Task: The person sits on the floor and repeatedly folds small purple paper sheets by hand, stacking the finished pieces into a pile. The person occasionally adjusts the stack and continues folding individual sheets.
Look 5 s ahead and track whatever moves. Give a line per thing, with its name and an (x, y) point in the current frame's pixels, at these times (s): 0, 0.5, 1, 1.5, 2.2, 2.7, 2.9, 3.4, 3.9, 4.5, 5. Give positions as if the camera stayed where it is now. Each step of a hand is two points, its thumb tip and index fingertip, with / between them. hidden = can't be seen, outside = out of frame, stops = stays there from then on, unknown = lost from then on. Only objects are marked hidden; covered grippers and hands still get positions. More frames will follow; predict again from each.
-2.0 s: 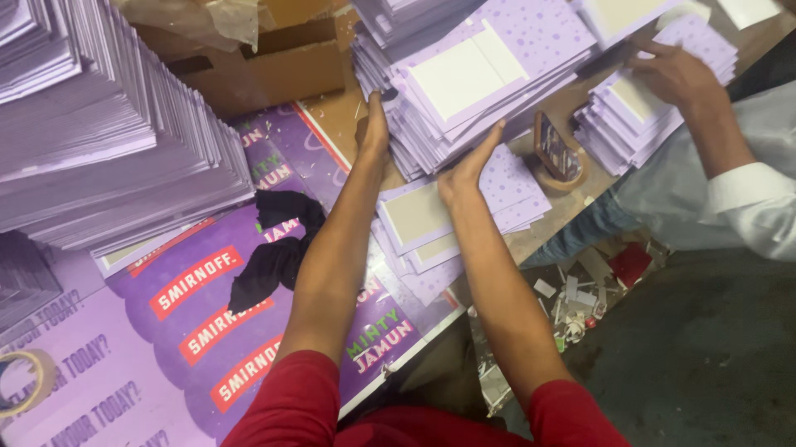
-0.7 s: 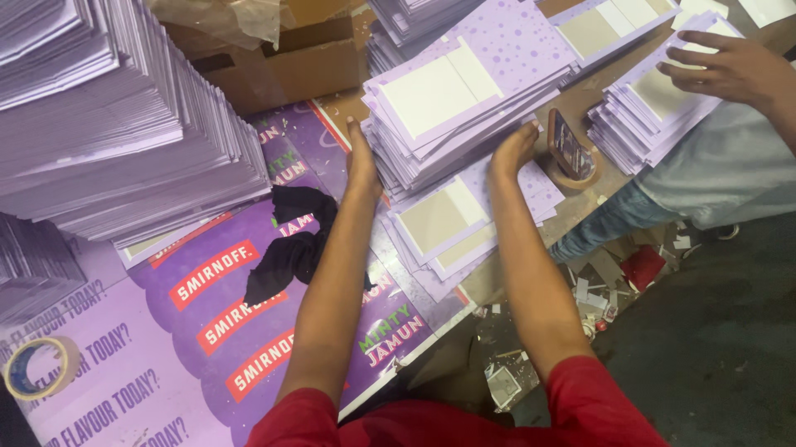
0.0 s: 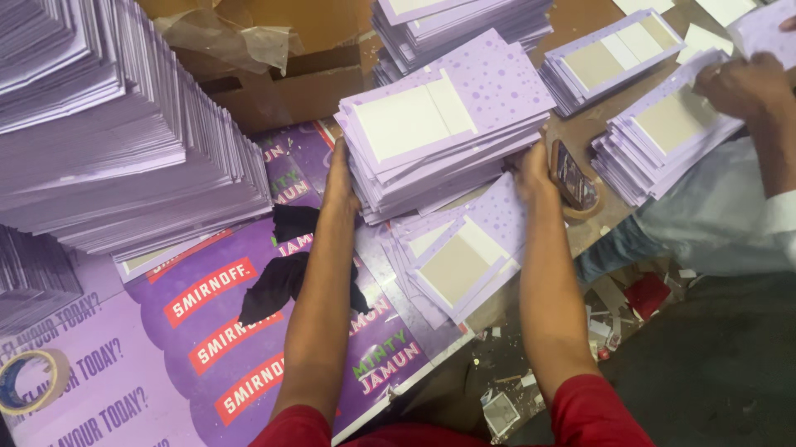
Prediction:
stack of purple dotted paper sleeves: (443, 124) (422, 148) (407, 160) (401, 168) (407, 172) (389, 175) (381, 178) (378, 185) (345, 211) (134, 321) (113, 344)
roll of masking tape: (31, 381) (31, 381) (31, 381) (31, 381) (31, 381) (31, 381) (31, 381) (31, 381) (31, 381) (31, 381) outside
left hand: (341, 138)/(365, 139) (321, 172)/(344, 174) (310, 178)/(334, 197) (311, 204)/(344, 196) (341, 218)/(372, 208) (334, 219)/(363, 205) (333, 220)/(362, 204) (332, 219)/(357, 205) (285, 248)/(318, 231) (46, 389)/(91, 356) outside/(7, 406)
right hand: (539, 130)/(511, 129) (512, 144)/(491, 151) (482, 139)/(472, 153) (470, 123)/(464, 148) (470, 122)/(457, 127) (482, 119)/(463, 124) (490, 116)/(468, 122) (503, 129)/(480, 136) (480, 139)/(463, 137) (268, 242)/(254, 245) (260, 245)/(265, 241)

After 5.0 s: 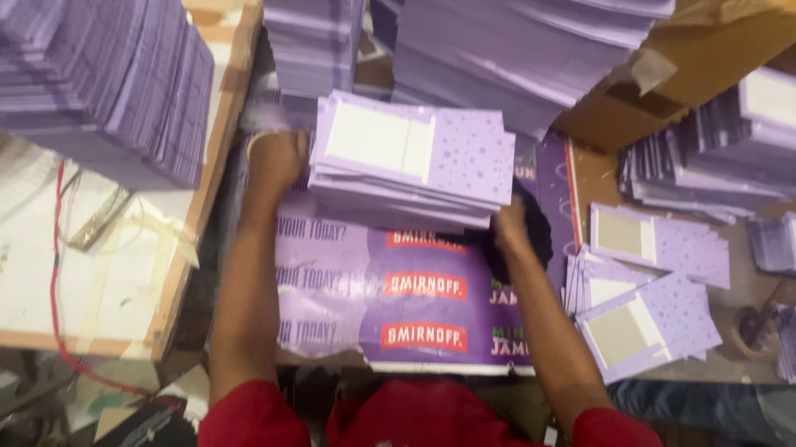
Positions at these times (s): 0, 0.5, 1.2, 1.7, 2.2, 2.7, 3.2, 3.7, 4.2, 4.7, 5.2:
stack of purple dotted paper sleeves: (410, 161) (414, 157) (414, 157) (414, 157) (414, 157) (409, 153) (481, 214) (533, 250) (551, 253) (541, 236) (541, 236)
black cloth: (529, 233) (499, 246) (600, 216) (506, 310) (301, 274) (262, 263) stops
left hand: (304, 133)/(298, 148) (303, 191)/(291, 167) (307, 183)/(297, 170) (302, 193)/(286, 184) (314, 249)/(287, 217) (298, 148)/(318, 160) (387, 176)/(397, 182) (460, 191)/(465, 194) (489, 212)/(494, 208) (451, 250)/(459, 240) (444, 318)/(450, 313)
right hand: (492, 186)/(485, 189) (496, 241)/(503, 239) (629, 195)/(636, 197) (501, 268)/(510, 277) (450, 244)/(445, 234) (485, 173)/(458, 177) (514, 276)/(513, 265) (530, 349)/(491, 341) (553, 332)/(507, 320) (520, 345)/(489, 325) (399, 411)/(396, 396)

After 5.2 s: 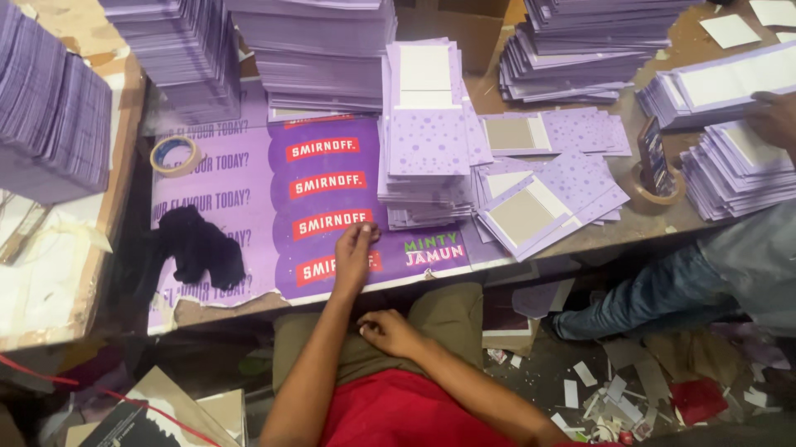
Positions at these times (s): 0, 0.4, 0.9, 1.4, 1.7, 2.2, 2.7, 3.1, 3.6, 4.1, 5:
black cloth: (197, 246) (197, 246) (197, 246) (197, 246) (197, 246) (197, 245) (174, 219) (242, 220) (198, 221) (174, 223) (280, 245)
single purple dotted paper sleeve: hidden hidden (405, 79) (421, 78) (445, 79) (335, 186) (268, 210) (261, 194) (273, 214) (251, 207) (263, 226)
left hand: (367, 228)/(376, 227) (369, 225)/(377, 228) (360, 212)/(372, 218) (356, 205)/(369, 209) (361, 206)/(372, 210) (236, 242)/(202, 227) (162, 205)/(134, 191) (282, 212)/(264, 197) (236, 189)/(223, 179) (157, 206)/(143, 209) (314, 219)/(296, 198)
right hand: (364, 332)/(360, 323) (380, 316)/(375, 306) (382, 115)/(442, 62) (403, 122)/(449, 67) (442, 94)/(464, 70) (419, 141)/(370, 151) (337, 219)/(339, 220) (307, 207)/(311, 222) (326, 212)/(330, 232) (324, 211)/(314, 207) (322, 259)/(340, 199)

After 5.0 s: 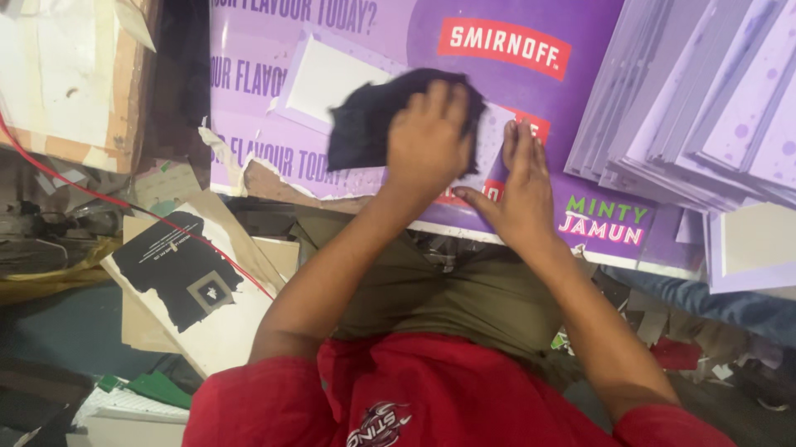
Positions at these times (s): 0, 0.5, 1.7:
black cloth: (392, 122) (420, 165) (400, 223)
single purple dotted paper sleeve: (398, 114) (402, 131) (402, 129)
left hand: (476, 136)/(465, 91) (452, 207)/(446, 200) (357, 206)/(387, 203)
right hand: (459, 192)/(527, 120) (484, 198)/(484, 136) (427, 191)/(436, 74)

